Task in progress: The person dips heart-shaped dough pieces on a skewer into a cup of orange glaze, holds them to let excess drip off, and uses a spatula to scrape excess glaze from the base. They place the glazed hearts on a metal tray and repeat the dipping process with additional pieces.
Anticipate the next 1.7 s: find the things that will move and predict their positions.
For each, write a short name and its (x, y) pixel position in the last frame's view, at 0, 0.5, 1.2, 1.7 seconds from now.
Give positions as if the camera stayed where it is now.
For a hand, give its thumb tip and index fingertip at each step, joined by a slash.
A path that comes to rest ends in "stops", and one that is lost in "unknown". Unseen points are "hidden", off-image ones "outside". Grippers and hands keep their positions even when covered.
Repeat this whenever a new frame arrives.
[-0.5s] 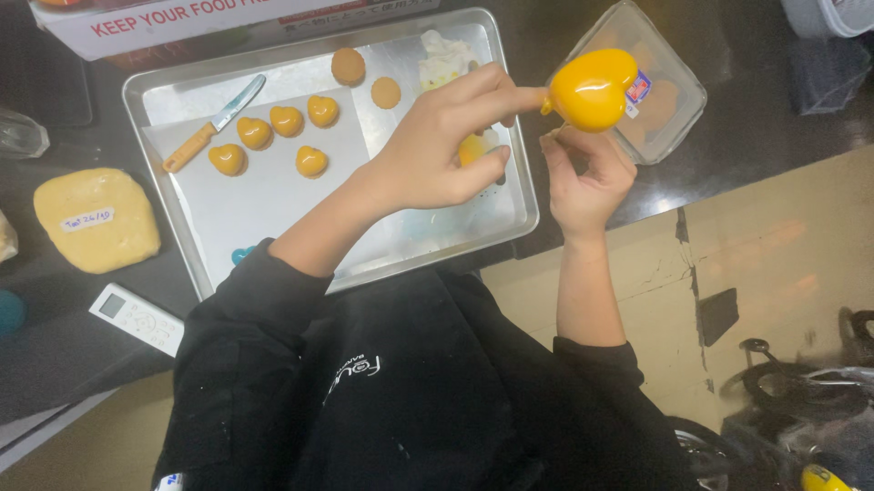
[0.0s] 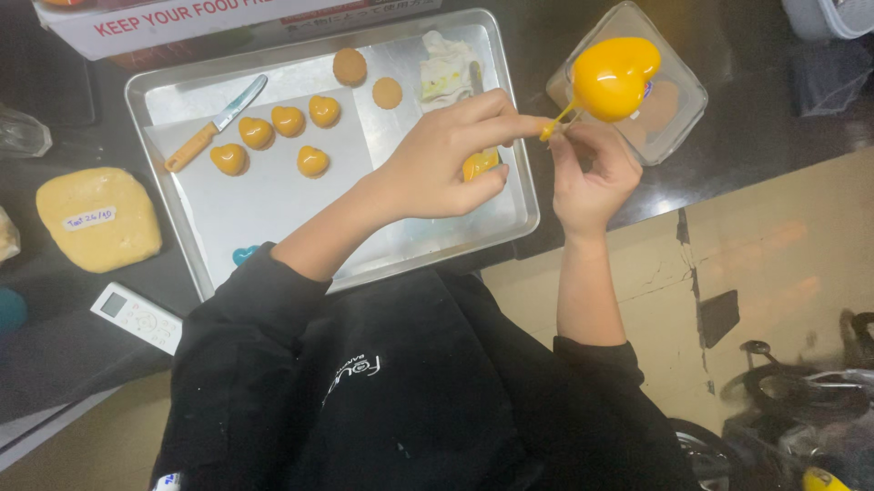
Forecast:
orange glazed heart on a skewer: (613, 78) (595, 96) (624, 102) (602, 91)
left hand: (492, 176)/(541, 128) (496, 160)/(541, 102) (489, 157)/(537, 100) (502, 172)/(549, 125)

